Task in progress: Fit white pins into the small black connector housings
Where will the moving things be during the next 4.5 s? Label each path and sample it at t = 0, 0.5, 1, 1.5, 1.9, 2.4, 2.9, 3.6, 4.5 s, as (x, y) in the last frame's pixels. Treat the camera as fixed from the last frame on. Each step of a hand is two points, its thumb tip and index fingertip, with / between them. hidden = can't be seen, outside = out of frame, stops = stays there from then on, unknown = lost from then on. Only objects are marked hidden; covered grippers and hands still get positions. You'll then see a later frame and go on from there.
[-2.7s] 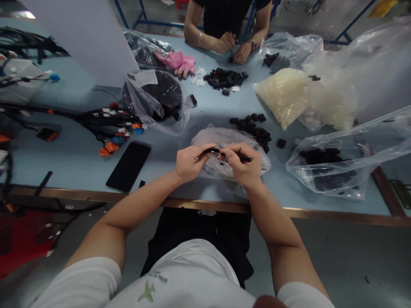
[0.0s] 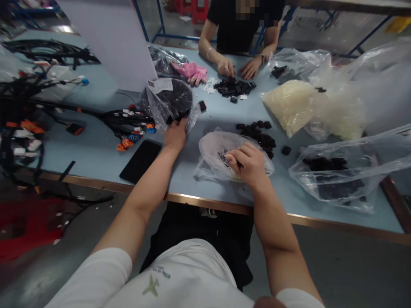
black pen-shaped insertion tool: (238, 163) hidden hidden hidden (236, 154) (234, 157) (243, 152) (236, 158) hidden
small black connector housing: hidden hidden hidden (203, 137) (211, 144) (212, 148) (216, 153) (215, 156) (213, 149)
left hand: (183, 127)/(186, 120) (182, 127)/(183, 118) (179, 129)/(182, 123) (207, 138)/(206, 131) (216, 151)/(216, 140) (216, 153)/(215, 145) (219, 157)/(216, 151) (222, 158)/(220, 155) (218, 154)/(212, 149)
right hand: (226, 154)/(227, 160) (233, 153)/(226, 152) (227, 163)/(223, 163) (225, 159)/(225, 159) (228, 155)/(224, 153) (229, 158)/(223, 158) (229, 150)/(228, 150) (221, 155)/(222, 158) (224, 161)/(223, 161)

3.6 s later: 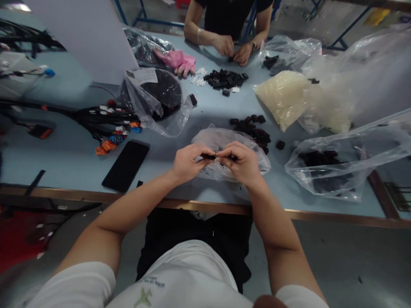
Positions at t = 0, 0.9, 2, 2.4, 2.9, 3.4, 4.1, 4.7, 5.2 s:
left hand: (217, 158)/(214, 155) (212, 154)/(206, 148) (214, 158)/(212, 154) (214, 159)/(212, 155) (214, 158)/(213, 156) (214, 158)/(213, 154) (214, 158)/(214, 155) (215, 159)/(213, 154) (215, 156)/(210, 152)
right hand: (216, 155)/(216, 158) (219, 160)/(217, 160) (219, 152)/(219, 155) (217, 155)/(218, 157) (219, 156)/(216, 157) (219, 155)/(215, 156) (219, 155)/(214, 158) (215, 153)/(215, 152) (216, 150)/(216, 143)

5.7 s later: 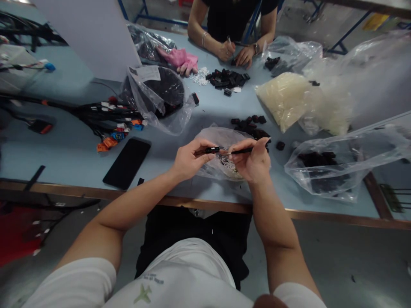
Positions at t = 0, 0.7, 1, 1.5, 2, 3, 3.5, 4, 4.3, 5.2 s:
black pen-shaped insertion tool: (245, 151) (243, 152) (243, 152) (240, 156) (240, 154) (238, 157) (241, 156) (240, 156) (238, 159) (241, 156)
right hand: (258, 136)/(235, 150) (228, 148)/(229, 151) (228, 148)/(228, 151) (226, 155)/(228, 157) (226, 152)/(226, 153) (223, 154)/(222, 157) (226, 152)/(224, 155) (225, 153)/(225, 158) (225, 157)/(224, 161) (227, 153)/(226, 157)

